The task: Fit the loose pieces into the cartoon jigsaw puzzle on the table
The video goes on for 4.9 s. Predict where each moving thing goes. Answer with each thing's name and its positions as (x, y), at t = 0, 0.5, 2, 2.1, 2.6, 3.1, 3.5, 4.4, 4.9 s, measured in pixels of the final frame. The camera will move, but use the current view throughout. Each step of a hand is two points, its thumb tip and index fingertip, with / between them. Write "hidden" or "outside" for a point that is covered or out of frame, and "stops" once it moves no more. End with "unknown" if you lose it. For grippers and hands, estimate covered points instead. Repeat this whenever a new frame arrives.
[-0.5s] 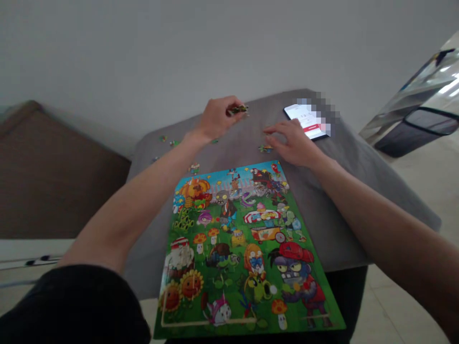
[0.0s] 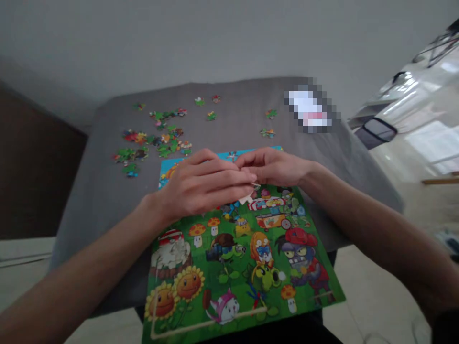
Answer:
yellow-green puzzle piece: (251, 186) (235, 192) (254, 230) (256, 232) hidden hidden hidden hidden hidden
green patterned puzzle piece: (246, 198) (259, 260) (272, 267) (270, 266) hidden hidden hidden hidden (265, 272)
left hand: (245, 191)/(251, 198) (236, 193)/(250, 188) (250, 228)/(263, 226) (251, 230)/(264, 230) (251, 241)/(257, 236) (251, 274)/(247, 269) (249, 273)/(241, 270) (232, 252)/(248, 203) (239, 274)/(255, 203)
right hand: (243, 180)/(237, 183) (261, 260)/(258, 257) (289, 309)/(268, 273) (285, 312)/(266, 272) (289, 323)/(270, 276) (305, 277)/(281, 268) (297, 276)/(275, 268) (278, 288)/(263, 281) (258, 204)/(247, 207)

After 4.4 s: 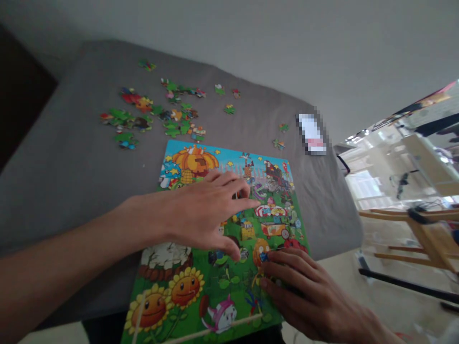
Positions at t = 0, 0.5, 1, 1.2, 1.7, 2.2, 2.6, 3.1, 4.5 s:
green cartoon puzzle piece: hidden hidden hidden hidden hidden hidden hidden (166, 126) (246, 197)
left hand: (236, 254)/(258, 206) (241, 278)/(265, 208) (236, 265)/(258, 202) (235, 262)/(258, 201) (245, 271)/(266, 203) (250, 269)/(269, 201) (220, 166)/(228, 152) (170, 135)/(170, 128) (246, 201)/(256, 195)
right hand: (280, 294)/(263, 286) (279, 210)/(269, 211) (282, 155)/(275, 162) (282, 155)/(274, 163) (279, 157)/(272, 166) (277, 159)/(271, 168) (280, 151)/(273, 159) (278, 148)/(271, 146) (273, 157)/(263, 156)

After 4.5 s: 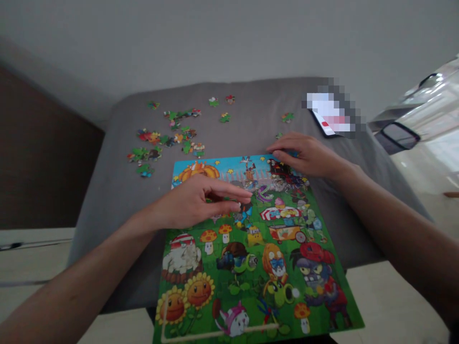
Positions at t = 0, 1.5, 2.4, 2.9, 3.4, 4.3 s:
left hand: (241, 209)/(254, 200) (251, 290)/(263, 270) (249, 284)/(262, 272) (252, 293)/(264, 266) (198, 171)/(203, 167) (162, 158)/(158, 149)

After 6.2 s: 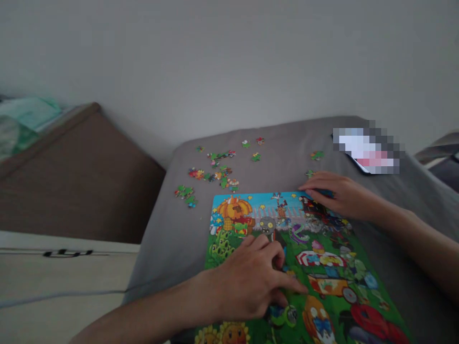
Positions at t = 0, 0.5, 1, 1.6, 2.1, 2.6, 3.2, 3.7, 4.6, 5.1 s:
brown and green puzzle piece: hidden hidden hidden hidden hidden (235, 180) (265, 288) (269, 293) (273, 296) (273, 296)
left hand: (288, 302)/(302, 292) (282, 299)/(305, 298) (285, 299)/(299, 296) (283, 306)/(304, 293) (223, 169)/(225, 162) (233, 182)/(232, 180) (257, 292)/(255, 289) (259, 304)/(255, 295) (259, 293)/(252, 279) (250, 169)/(252, 169)

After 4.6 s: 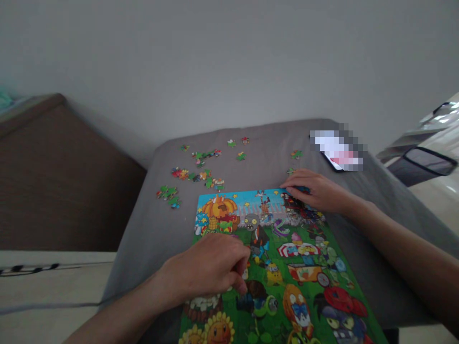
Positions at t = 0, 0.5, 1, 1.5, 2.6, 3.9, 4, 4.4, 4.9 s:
bright green puzzle piece: (241, 156) (241, 156) (240, 154) (236, 221) (242, 302) hidden hidden hidden hidden
orange sunflower puzzle piece: (184, 174) (184, 174) (184, 174) hidden hidden (183, 174) (182, 173) (213, 248) (215, 339)
left hand: (244, 290)/(237, 277) (235, 169)/(237, 169) (245, 160)/(245, 157) (238, 230)/(237, 220) (236, 318)/(247, 312) (185, 176)/(187, 170) (185, 174)/(185, 169) (215, 239)/(214, 240) outside/(229, 337)

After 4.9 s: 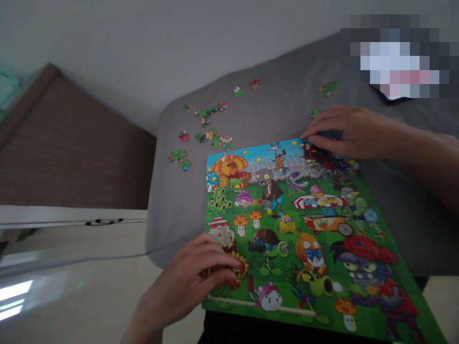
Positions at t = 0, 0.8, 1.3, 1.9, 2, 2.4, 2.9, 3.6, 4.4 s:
orange sunflower puzzle piece: (228, 269) (216, 275) (215, 275) (213, 272) stops
green and orange puzzle piece: (212, 135) (212, 135) (212, 135) (212, 135) (211, 134) (206, 133) (274, 175) (306, 219) hidden
left hand: (235, 273)/(239, 268) (218, 266)/(216, 266) (218, 259)/(217, 253) (201, 153)/(204, 152) (203, 135)/(205, 130) (210, 136)/(208, 131) (277, 177)/(281, 174) (314, 236)/(313, 229) (202, 128)/(206, 126)

